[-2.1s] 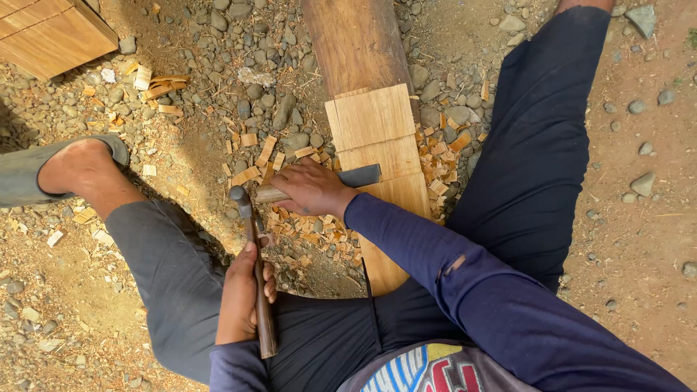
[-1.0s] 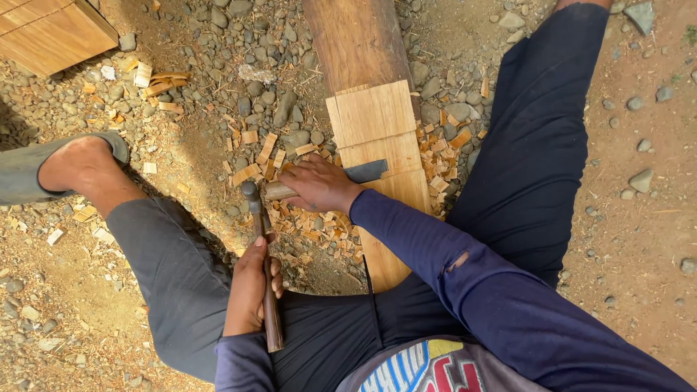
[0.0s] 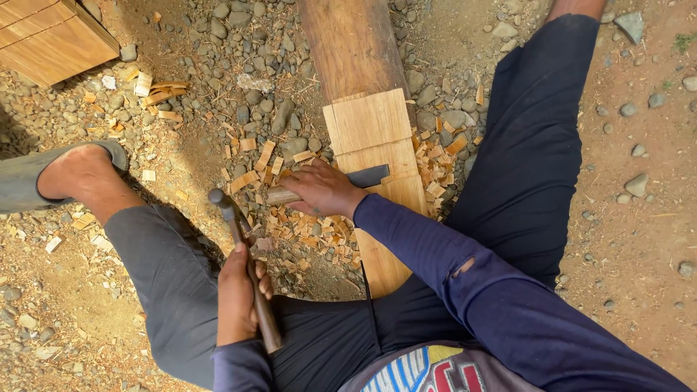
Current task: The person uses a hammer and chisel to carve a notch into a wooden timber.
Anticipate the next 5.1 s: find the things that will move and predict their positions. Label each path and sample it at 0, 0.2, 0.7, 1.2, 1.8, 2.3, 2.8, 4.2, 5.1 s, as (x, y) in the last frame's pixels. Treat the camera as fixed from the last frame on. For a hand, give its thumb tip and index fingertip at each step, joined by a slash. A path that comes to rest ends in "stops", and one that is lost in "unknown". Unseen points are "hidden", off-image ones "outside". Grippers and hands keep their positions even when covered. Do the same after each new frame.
claw hammer with dark wooden handle: (245, 260) (255, 262) (262, 266) (257, 259) (277, 246) (232, 264) (235, 250) (236, 271) (236, 270)
flat chisel with wooden handle: (329, 184) (330, 182) (332, 182) (338, 181) (348, 116) (299, 199) (304, 193) stops
left hand: (238, 245)/(253, 244) (250, 247)/(267, 244) (261, 250)/(275, 247) (248, 245)/(264, 238) (266, 233)/(283, 229) (221, 250)/(238, 243) (223, 237)/(240, 231) (228, 255)/(249, 254) (225, 255)/(247, 251)
right hand: (290, 208)/(284, 185) (292, 206)/(287, 186) (296, 205)/(291, 185) (301, 206)/(293, 183) (328, 130)/(333, 80) (263, 230)/(247, 202) (267, 216)/(257, 191) (259, 218)/(250, 194) (261, 216)/(251, 191)

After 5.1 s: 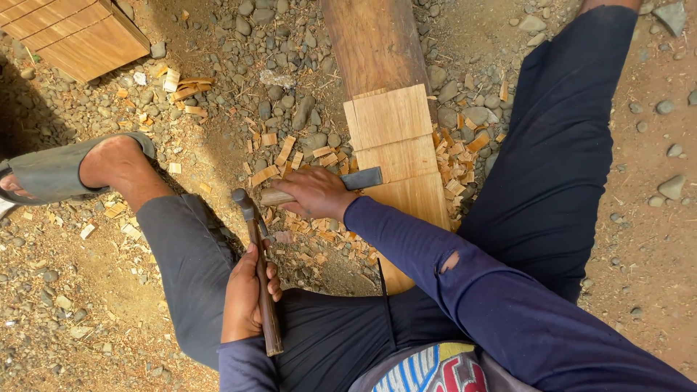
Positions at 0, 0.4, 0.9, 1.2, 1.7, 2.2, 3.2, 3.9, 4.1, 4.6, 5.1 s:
left hand: (249, 246)/(269, 243) (238, 251)/(258, 249) (248, 247)/(267, 246) (251, 246)/(269, 244) (252, 249)/(271, 246) (251, 246)/(271, 244) (248, 245)/(267, 243) (251, 245)/(269, 242) (252, 245)/(272, 242) (261, 244)/(280, 244) (265, 241)/(284, 241)
right hand: (283, 210)/(275, 185) (279, 214)/(271, 189) (279, 213)/(271, 188) (283, 212)/(276, 189) (284, 213)/(276, 188) (293, 213)/(284, 188) (287, 210)/(278, 185) (296, 212)/(286, 186) (298, 210)/(288, 183) stops

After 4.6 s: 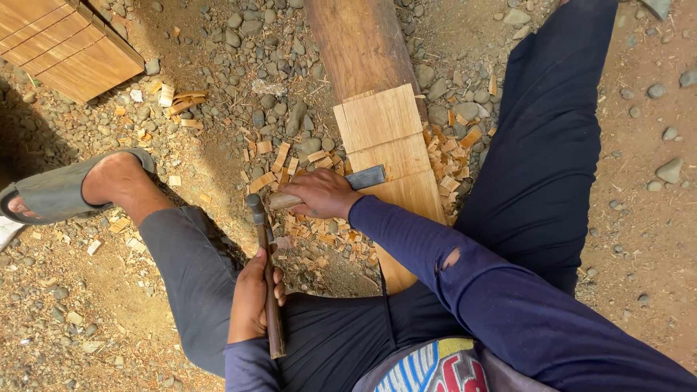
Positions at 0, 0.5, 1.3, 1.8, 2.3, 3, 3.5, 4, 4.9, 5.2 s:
claw hammer with dark wooden handle: (267, 266) (270, 263) (271, 261) (261, 270) (316, 249) (323, 251) (347, 216) (316, 259) (339, 202) (335, 204)
flat chisel with wooden handle: (327, 188) (328, 187) (333, 184) (325, 165) (387, 132) (387, 143) (390, 154) (398, 102) (396, 144) (401, 129)
left hand: (259, 250)/(277, 249) (263, 247)/(282, 246) (265, 246)/(283, 246) (248, 255)/(265, 248) (308, 236)/(319, 240) (325, 239)/(335, 243) (368, 221)/(339, 185) (325, 253)/(308, 225) (353, 200)/(328, 168) (349, 201)/(323, 175)
right hand: (293, 214)/(283, 189) (293, 211)/(283, 189) (299, 209)/(290, 185) (290, 180)/(287, 152) (371, 128)/(376, 108) (368, 150)/(375, 131) (373, 167)/(376, 143) (381, 131)/(385, 94) (387, 173)/(384, 159) (398, 155)/(399, 113)

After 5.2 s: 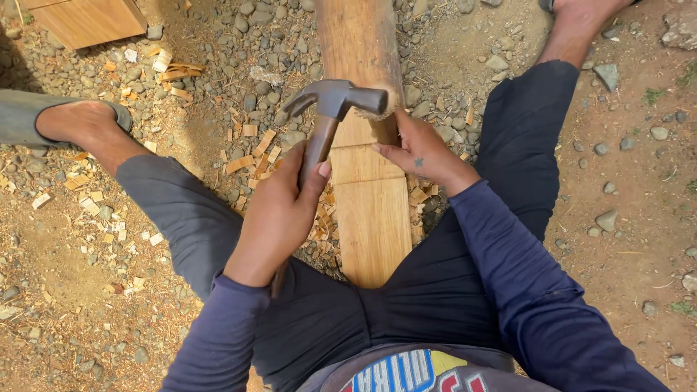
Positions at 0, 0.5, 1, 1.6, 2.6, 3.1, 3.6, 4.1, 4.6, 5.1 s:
claw hammer with dark wooden handle: (313, 169) (290, 213) (358, 161) (376, 162) (349, 140) (252, 239) (262, 235) (263, 242) (260, 248) (268, 238)
flat chisel with wooden handle: (384, 126) (404, 128) (405, 142) (416, 138) (391, 122) (331, 171) (340, 168) (327, 175) (335, 171) (336, 172)
left hand: (326, 165)/(306, 142) (302, 203)/(305, 204) (375, 173)/(349, 134) (390, 177)/(370, 139) (371, 172)/(342, 143) (261, 225)/(261, 226) (262, 216)/(270, 214) (255, 224)/(264, 225) (256, 233)/(264, 234) (264, 221)/(270, 212)
right hand: (378, 150)/(385, 112) (388, 149)/(387, 138) (390, 166)/(390, 152) (401, 156)/(396, 144) (377, 144)/(394, 106) (302, 190)/(290, 162) (309, 185)/(299, 157) (300, 195)/(285, 170) (306, 192)/(294, 167) (308, 191)/(297, 168)

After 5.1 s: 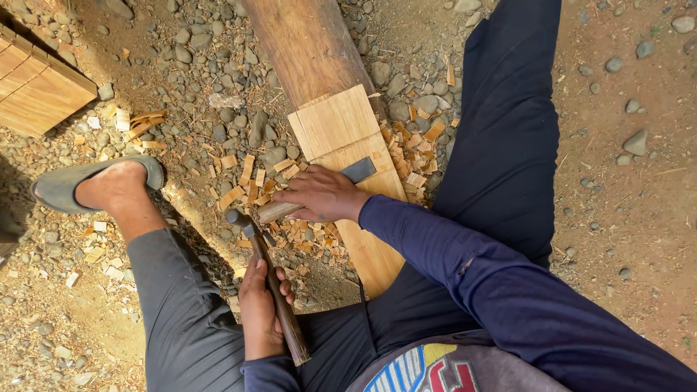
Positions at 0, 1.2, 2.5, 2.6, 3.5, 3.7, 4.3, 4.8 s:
left hand: (260, 263)/(265, 250) (270, 266)/(275, 254) (263, 270)/(269, 254) (266, 267)/(270, 251) (259, 272)/(265, 264) (259, 272)/(264, 263) (269, 270)/(267, 253) (267, 268)/(270, 252)

